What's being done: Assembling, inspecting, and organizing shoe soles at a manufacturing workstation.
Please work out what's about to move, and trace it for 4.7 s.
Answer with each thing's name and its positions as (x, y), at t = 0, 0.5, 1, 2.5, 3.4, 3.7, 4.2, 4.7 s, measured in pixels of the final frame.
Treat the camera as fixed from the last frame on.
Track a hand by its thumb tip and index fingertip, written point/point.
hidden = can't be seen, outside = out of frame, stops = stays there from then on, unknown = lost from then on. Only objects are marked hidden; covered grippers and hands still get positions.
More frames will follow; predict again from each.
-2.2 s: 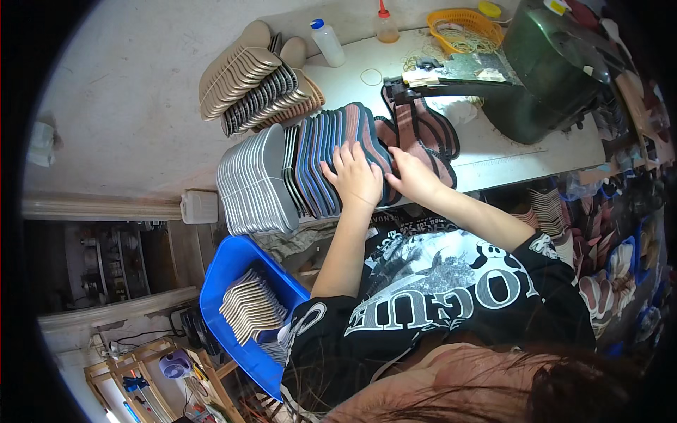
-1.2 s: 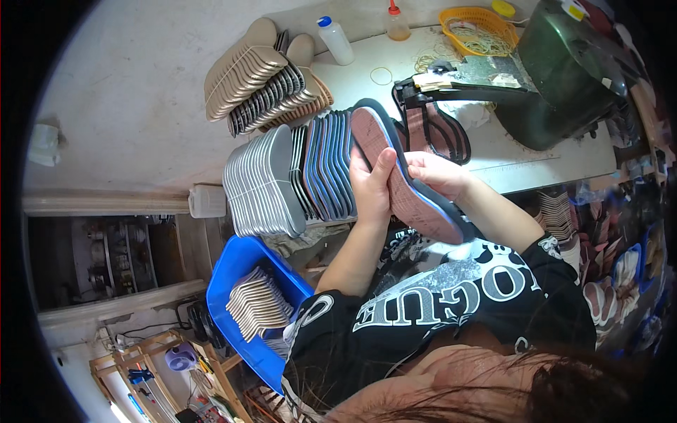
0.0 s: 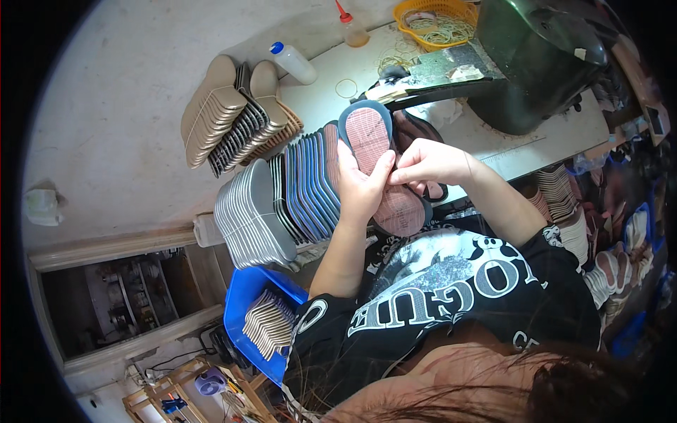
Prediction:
pink insole with black edging: (383, 169) (372, 128) (380, 108) (332, 126) (391, 123) (385, 116) (372, 93) (358, 93)
left hand: (395, 155)/(368, 126) (356, 89)/(338, 91) (365, 69)/(351, 76) (355, 104)/(340, 110) (372, 100)/(345, 115) (363, 89)/(345, 107) (352, 70)/(326, 68) (374, 90)/(360, 83)
right hand: (394, 180)/(406, 191) (400, 163)/(386, 159) (409, 150)/(395, 156) (383, 97)/(374, 109) (395, 120)/(388, 129) (411, 160)/(404, 170) (391, 113)/(380, 125) (387, 91)/(371, 105)

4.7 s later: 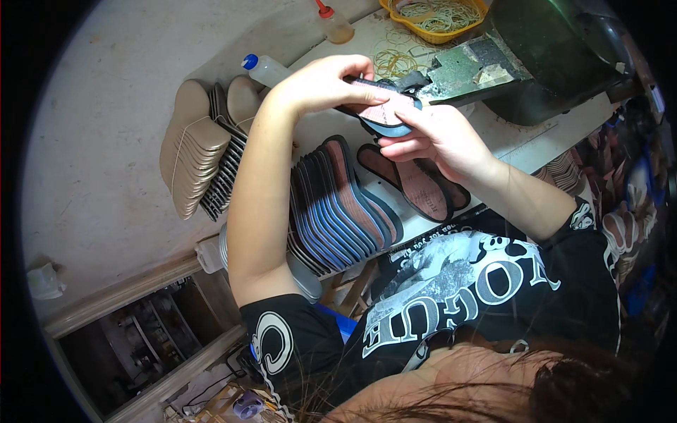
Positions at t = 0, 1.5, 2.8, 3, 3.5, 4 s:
pink insole with black edging: (365, 106) (394, 126) (407, 201) (408, 192) (400, 184) (386, 171)
left hand: (382, 99)/(362, 91) (353, 79)/(346, 109) (392, 198)/(382, 180) (399, 194)/(385, 178) (395, 190)/(380, 177) (373, 172)/(370, 167)
right hand: (405, 106)/(384, 120) (421, 138)/(405, 143) (416, 193)/(425, 185) (426, 179)/(431, 169) (426, 177)/(424, 159) (418, 155)/(422, 151)

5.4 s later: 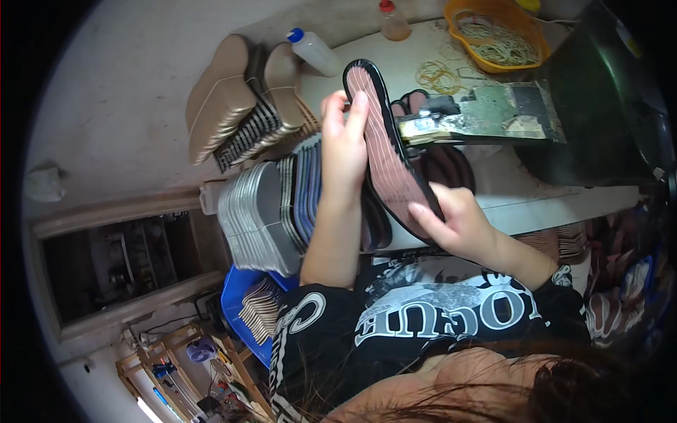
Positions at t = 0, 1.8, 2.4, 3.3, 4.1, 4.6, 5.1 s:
pink insole with black edging: (387, 154) (402, 205) stops
pink insole with black edging: (372, 206) (365, 183) (393, 240) (389, 191) (418, 131) (397, 119) (376, 116)
left hand: (358, 97)/(363, 101) (372, 207)/(341, 180) (350, 212)/(338, 185) (406, 179)/(370, 153) (417, 77)/(386, 74) (411, 101)/(405, 64) (403, 116)/(394, 102)
right hand: (415, 212)/(417, 208) (389, 213)/(386, 185) (439, 287)/(443, 270) (406, 216)/(413, 210) (431, 204)/(420, 204) (421, 164)/(405, 169) (426, 132)/(401, 151)

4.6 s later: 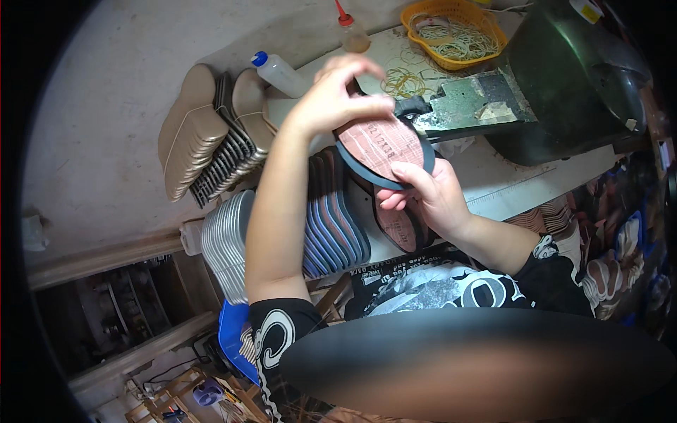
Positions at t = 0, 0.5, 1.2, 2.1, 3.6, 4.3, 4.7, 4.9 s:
pink insole with black edging: (370, 127) (350, 126) (396, 199) (399, 153) (349, 141) (371, 194) (420, 170) (410, 155)
left hand: (381, 108)/(371, 74) (376, 123)/(365, 111) (392, 133)/(374, 164) (368, 119)/(348, 134) (378, 126)/(370, 135) (382, 134)/(371, 156) (393, 129)/(368, 167) (379, 103)/(361, 139)
right hand: (400, 165)/(385, 174) (401, 134)/(379, 156) (409, 189)/(406, 192) (428, 222)/(417, 226) (408, 133)/(388, 143) (405, 132)/(393, 150) (452, 199)/(439, 204) (434, 168)/(421, 179)

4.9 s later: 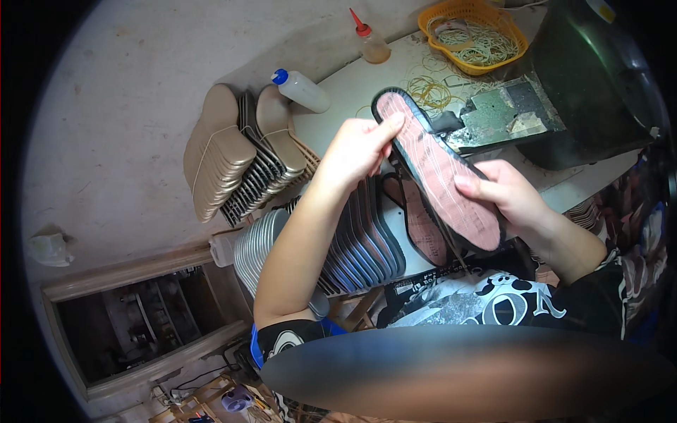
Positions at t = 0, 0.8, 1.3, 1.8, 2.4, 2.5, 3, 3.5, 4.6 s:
pink insole with black edging: (436, 167) (432, 229) (436, 240) (439, 242) (430, 248) (432, 245) (415, 250) (421, 241) (419, 232)
left hand: (403, 116)/(388, 152) (430, 197)/(426, 182) (433, 218)/(433, 212) (436, 222)/(429, 213) (426, 232)/(427, 226) (431, 239)/(426, 226) (407, 235)/(409, 227) (415, 234)/(413, 218) (400, 217)/(399, 210)
right hand: (459, 181)/(446, 190) (449, 222)/(456, 210) (443, 237)/(452, 230) (449, 238)/(459, 234) (454, 251)/(461, 242) (457, 247)/(464, 241) (441, 252)/(439, 243) (443, 246)/(454, 237) (434, 225)/(440, 218)

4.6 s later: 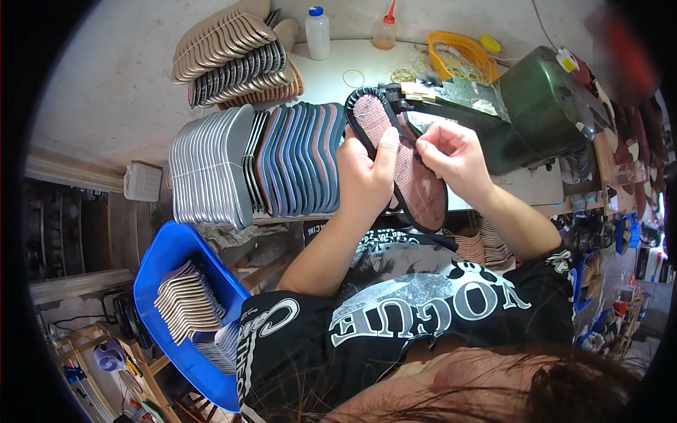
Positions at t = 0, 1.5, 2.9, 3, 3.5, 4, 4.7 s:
pink insole with black edging: (400, 159) (457, 87) (426, 171) (428, 170) (485, 168) (495, 108) (495, 108)
pink insole with black edging: (338, 149) (338, 149) (338, 149) (338, 149) (333, 148) (366, 121) (409, 100)
left hand: (391, 132)/(387, 133) (395, 83)/(381, 85) (341, 172)/(336, 155) (337, 170)/(334, 157) (322, 142)/(313, 145) (337, 136)/(334, 145) (368, 104)/(370, 98)
right hand: (415, 155)/(422, 152) (434, 153)/(428, 164) (399, 190)/(400, 198) (391, 194)/(396, 204) (391, 182)/(387, 183) (358, 194)/(345, 153) (374, 142)/(366, 154)

